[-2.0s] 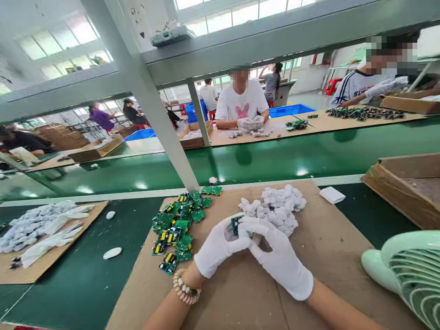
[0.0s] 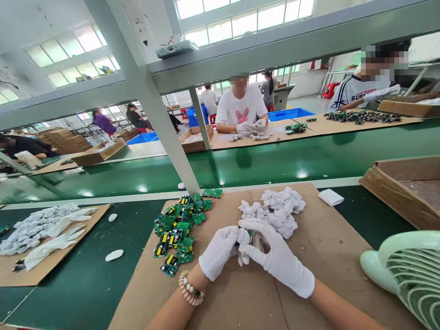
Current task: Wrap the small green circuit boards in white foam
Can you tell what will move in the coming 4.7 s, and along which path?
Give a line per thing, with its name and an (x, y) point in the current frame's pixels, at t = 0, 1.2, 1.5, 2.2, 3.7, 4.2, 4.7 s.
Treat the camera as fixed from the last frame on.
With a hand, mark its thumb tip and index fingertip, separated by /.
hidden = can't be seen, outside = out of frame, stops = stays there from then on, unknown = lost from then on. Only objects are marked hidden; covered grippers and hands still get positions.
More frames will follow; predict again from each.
small green circuit board: (245, 236) (241, 231) (243, 230) (246, 235) (250, 247) (252, 251) (247, 244)
left hand: (240, 226)/(242, 244) (249, 236)/(243, 220) (250, 238)/(242, 213) (250, 242)/(250, 218) (261, 256)/(257, 229) (265, 269)/(261, 233) (259, 264)/(255, 230)
right hand: (243, 244)/(241, 226) (247, 233)/(249, 227) (249, 225)/(247, 223) (249, 230)/(243, 219) (250, 238)/(249, 229) (257, 249)/(238, 226) (260, 229)/(244, 222)

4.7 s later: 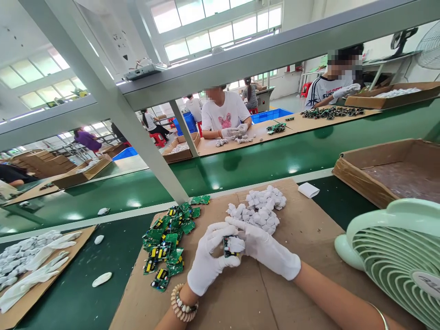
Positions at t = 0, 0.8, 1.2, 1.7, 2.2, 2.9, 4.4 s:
left hand: (241, 264)/(237, 231) (247, 262)/(241, 230) (246, 262)/(241, 231) (247, 259)/(238, 229) (248, 263)/(243, 237) (229, 250)/(225, 219) (240, 246)/(233, 227)
right hand: (238, 230)/(225, 225) (233, 245)/(226, 227) (236, 247)/(224, 228) (237, 233)/(227, 221) (234, 248)/(226, 233) (238, 233)/(224, 217) (242, 221)/(225, 213)

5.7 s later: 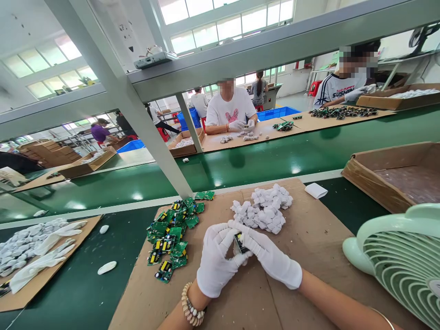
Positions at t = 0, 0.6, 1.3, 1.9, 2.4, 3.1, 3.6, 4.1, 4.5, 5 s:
white foam piece: (246, 240) (248, 245) (246, 244) (249, 247) (246, 245) (244, 245) (243, 244) (241, 242) (238, 243) (239, 247)
left hand: (250, 248)/(240, 231) (251, 247)/(243, 231) (253, 251)/(243, 232) (253, 250)/(245, 230) (253, 251)/(244, 231) (254, 260)/(247, 232) (252, 258)/(247, 232) (248, 259)/(245, 245) (246, 261)/(234, 255) (250, 270)/(246, 241)
right hand: (242, 236)/(227, 222) (245, 232)/(231, 220) (243, 232)/(228, 224) (241, 229)/(229, 218) (244, 223)/(229, 217) (250, 225)/(233, 214) (253, 221)/(232, 215) (251, 224)/(231, 214) (245, 237)/(234, 221) (244, 240)/(233, 225)

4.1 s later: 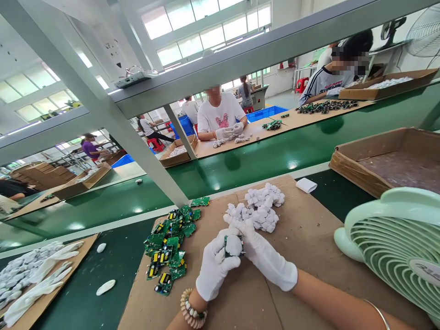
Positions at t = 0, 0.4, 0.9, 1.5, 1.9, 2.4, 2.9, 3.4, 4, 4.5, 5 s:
left hand: (241, 262)/(240, 247) (238, 264)/(229, 259) (243, 272)/(240, 243) (247, 271)/(242, 242) (235, 268)/(227, 264) (245, 269)/(240, 248) (245, 258)/(237, 242) (250, 266)/(235, 235) (248, 261)/(232, 235) (243, 250)/(233, 233) (237, 247)/(235, 236)
right hand: (241, 226)/(223, 218) (236, 240)/(226, 225) (236, 243)/(225, 230) (231, 251)/(220, 230) (236, 254)/(221, 229) (231, 255)/(220, 230) (236, 234)/(222, 223) (240, 232)/(223, 225) (236, 235)/(223, 225) (240, 224)/(221, 222) (234, 236)/(221, 227)

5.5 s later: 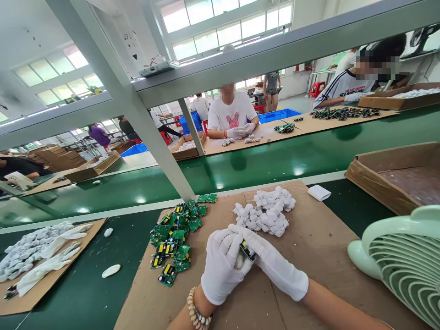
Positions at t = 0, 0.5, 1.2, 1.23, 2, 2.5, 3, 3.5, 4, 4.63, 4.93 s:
small green circuit board: (247, 251) (246, 252) (245, 252) (245, 252) (247, 255) (246, 258) (242, 252) (240, 251) (239, 247) (244, 250) (246, 253)
white foam piece: (251, 248) (250, 249) (249, 249) (249, 249) (252, 253) (252, 257) (245, 245) (242, 245) (241, 243) (247, 248) (250, 251)
left hand: (246, 249)/(244, 236) (246, 251)/(244, 236) (247, 251)/(242, 236) (247, 250)/(242, 236) (248, 250)/(248, 236) (251, 254)/(248, 239) (254, 252)/(243, 233) (249, 247)/(242, 232) (247, 246)/(241, 230) (256, 252)/(245, 232) (256, 254)/(248, 233)
right hand: (246, 236)/(231, 226) (248, 232)/(229, 227) (247, 233)/(229, 228) (245, 236)/(229, 227) (247, 234)/(235, 222) (247, 238)/(234, 234) (246, 232)/(233, 220) (250, 226)/(232, 222) (248, 228)/(235, 218) (245, 230)/(235, 217) (244, 229)/(235, 220)

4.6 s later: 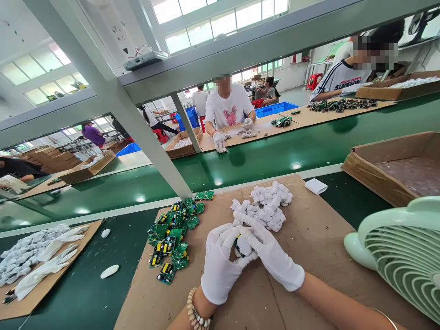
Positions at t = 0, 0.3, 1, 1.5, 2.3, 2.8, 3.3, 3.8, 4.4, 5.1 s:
white foam piece: (244, 245) (247, 248) (243, 250) (243, 247) (245, 247) (235, 245) (239, 248) (238, 252) (243, 252) (244, 250)
left hand: (253, 249)/(242, 229) (253, 250)/(245, 230) (249, 250)/(244, 235) (249, 245)/(242, 236) (250, 248)/(243, 235) (248, 254)/(237, 231) (249, 252)/(240, 233) (252, 271)/(244, 237) (253, 262)/(249, 238) (251, 252)/(247, 235)
right hand: (241, 228)/(232, 214) (241, 227)/(232, 218) (238, 233)/(228, 223) (237, 235)/(227, 226) (242, 228)/(227, 222) (245, 225)/(233, 209) (240, 245)/(232, 229) (245, 251)/(229, 230) (246, 253)/(224, 229) (246, 242)/(230, 226)

